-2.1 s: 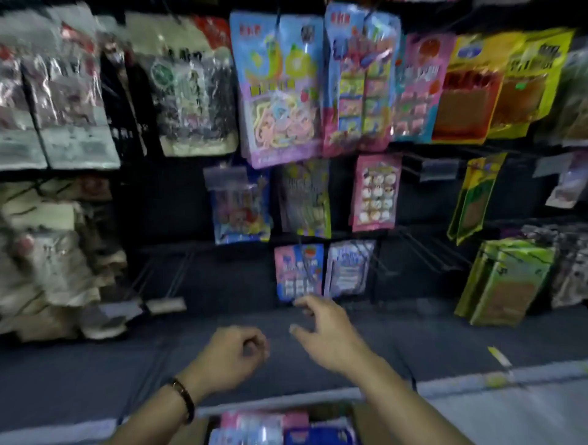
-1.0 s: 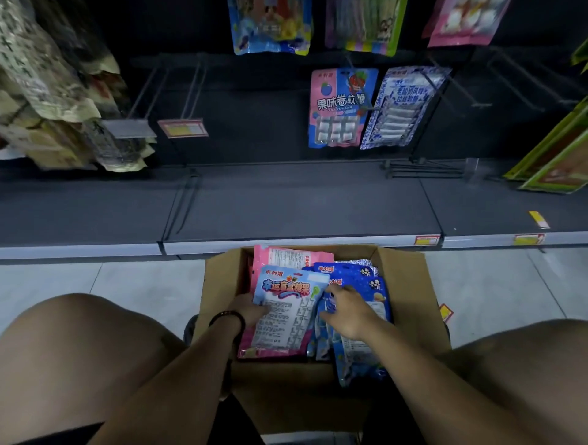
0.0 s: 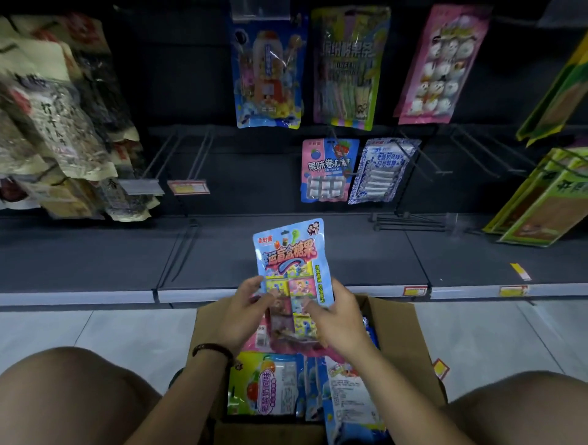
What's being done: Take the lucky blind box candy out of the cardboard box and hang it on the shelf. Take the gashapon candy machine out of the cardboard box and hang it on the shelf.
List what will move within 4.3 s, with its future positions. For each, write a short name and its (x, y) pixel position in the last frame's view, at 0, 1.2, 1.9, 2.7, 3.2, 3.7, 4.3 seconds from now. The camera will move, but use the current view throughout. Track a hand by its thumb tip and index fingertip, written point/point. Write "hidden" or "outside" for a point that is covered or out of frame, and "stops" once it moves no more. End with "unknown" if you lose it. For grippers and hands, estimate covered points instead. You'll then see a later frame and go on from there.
light blue and pink lucky blind box candy bag: (294, 286) outside outside outside outside outside outside
left hand: (279, 286)/(271, 277) outside outside outside outside (335, 212)/(337, 210) (323, 398)/(317, 401)
right hand: (305, 299)/(304, 284) outside outside outside outside (380, 199)/(383, 183) (342, 399)/(352, 362)

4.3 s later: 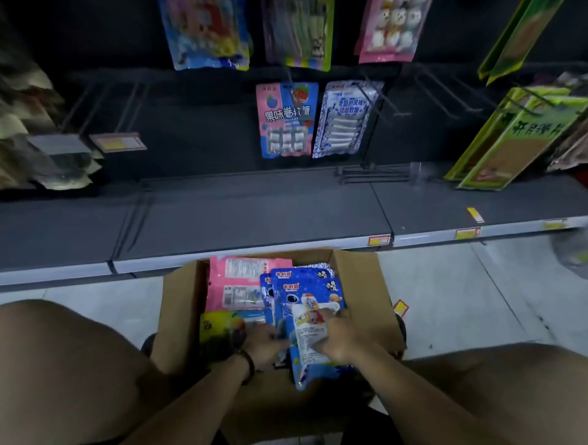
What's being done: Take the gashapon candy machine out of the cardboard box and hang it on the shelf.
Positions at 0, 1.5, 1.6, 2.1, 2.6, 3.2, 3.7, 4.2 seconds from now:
dark blue gashapon candy machine bag: (312, 330) (269, 195) (257, 177) (214, 74) (190, 18) (198, 32) (204, 15) (203, 22)
left hand: (290, 345)/(284, 349) (238, 203)/(236, 191) (220, 183)/(221, 169) (192, 92)/(167, 50) (158, 32)/outside (163, 25)/outside (190, 37)/outside (190, 103)/(177, 66)
right hand: (307, 344)/(317, 310) (289, 216)/(287, 203) (280, 194)/(279, 186) (238, 96)/(258, 29) (214, 45)/outside (217, 46)/outside (212, 28)/outside (237, 91)/(255, 49)

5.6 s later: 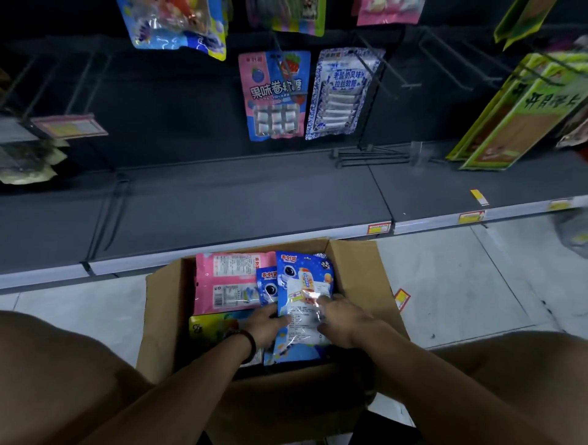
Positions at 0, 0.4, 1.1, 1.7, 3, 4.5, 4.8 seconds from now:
dark blue gashapon candy machine bag: (303, 306) (283, 274) (239, 194) (186, 68) outside outside outside
left hand: (292, 317)/(292, 313) (276, 292)/(279, 292) (222, 232)/(209, 210) (157, 96)/(147, 63) outside (136, 39)/outside (241, 224)/(242, 216)
right hand: (316, 323)/(321, 300) (272, 298)/(292, 259) (257, 223)/(257, 199) (209, 102)/outside outside (222, 61)/(236, 8) (273, 222)/(274, 209)

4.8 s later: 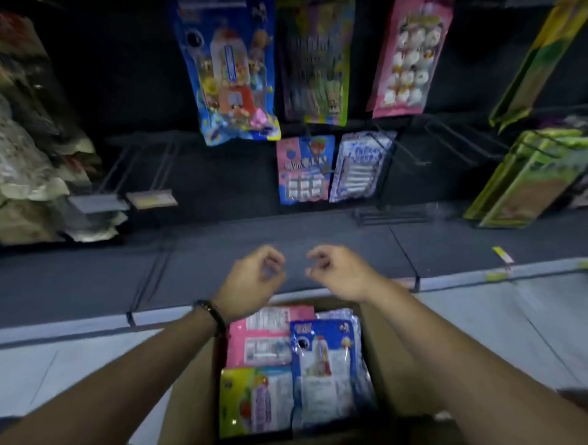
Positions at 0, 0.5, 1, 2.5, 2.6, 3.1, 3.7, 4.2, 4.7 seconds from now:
dark blue gashapon candy machine bag: (323, 372) (324, 368) (332, 368) (241, 176) (236, 154) (221, 81) (226, 84) (228, 100) (228, 100)
left hand: (280, 275)/(282, 268) (302, 414)/(292, 390) (318, 369)/(313, 375) (218, 191)/(206, 161) (213, 168)/(196, 135) (194, 99)/(154, 33) (202, 98)/(167, 46) (199, 148)/(162, 117) (245, 340)/(245, 336)
right hand: (308, 274)/(308, 262) (346, 399)/(350, 380) (340, 395)/(348, 373) (270, 186)/(300, 124) (269, 164)/(291, 98) (261, 99)/(273, 35) (253, 105)/(266, 35) (265, 158)/(271, 111) (293, 327)/(291, 312)

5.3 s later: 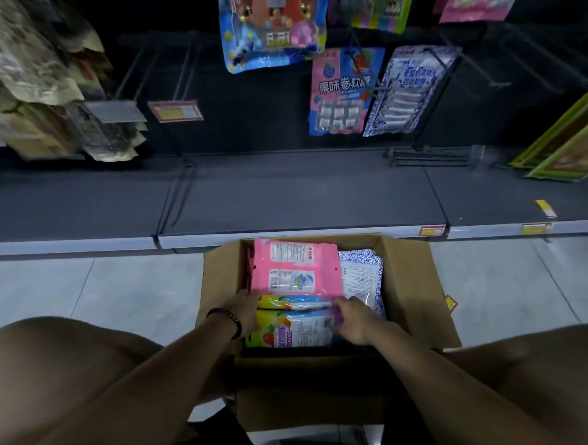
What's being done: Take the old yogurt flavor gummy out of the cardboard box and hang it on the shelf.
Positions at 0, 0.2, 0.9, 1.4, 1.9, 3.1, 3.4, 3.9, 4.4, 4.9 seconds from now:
green, blue and pink yogurt gummy bag: (294, 304) (294, 307) (310, 280) (351, 204) (438, 7) outside outside outside stops
pink snowman lava marshmallow bag: (294, 268) (294, 268) (294, 268) (294, 268) (294, 268) (294, 268) (294, 268) (294, 268) (294, 268) (306, 266)
left hand: (258, 326)/(260, 301) (257, 316)/(257, 321) (279, 244)/(281, 251) (303, 162)/(303, 158) outside (394, 32)/outside (393, 28)/outside (340, 185)/(339, 187) (297, 286)/(293, 281) (294, 268)/(283, 268)
right hand: (329, 328)/(329, 305) (334, 329)/(334, 305) (322, 329)/(323, 260) (379, 186)/(373, 184) (460, 21)/outside outside outside (385, 160)/(379, 156) (377, 286)/(375, 274) (360, 284)/(356, 279)

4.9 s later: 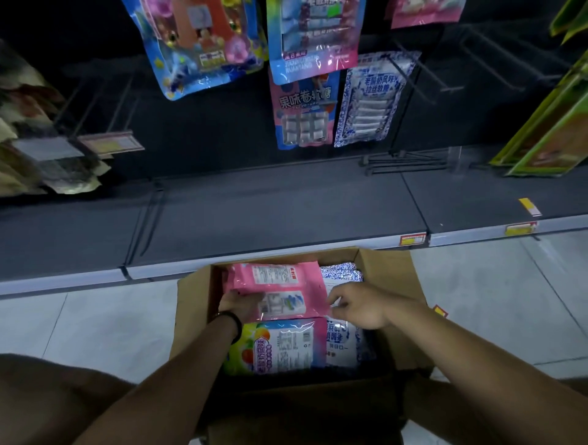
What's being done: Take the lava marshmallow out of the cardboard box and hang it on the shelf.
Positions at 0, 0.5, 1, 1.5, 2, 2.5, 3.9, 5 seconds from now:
pink snowman lava marshmallow bag: (277, 290) (290, 257) (351, 199) (408, 139) (501, 25) outside outside outside
pink snowman lava marshmallow bag: hidden (287, 312) (287, 312) hidden hidden hidden hidden (268, 293)
left hand: (265, 293)/(255, 293) (272, 271)/(270, 261) (361, 267)/(351, 214) (401, 84)/(399, 64) outside outside (399, 34)/(401, 49) (246, 304)/(240, 298)
right hand: (328, 309)/(327, 303) (331, 267)/(328, 271) (379, 187)/(370, 183) (479, 106)/(468, 90) outside outside (439, 49)/(441, 17) (301, 307)/(298, 293)

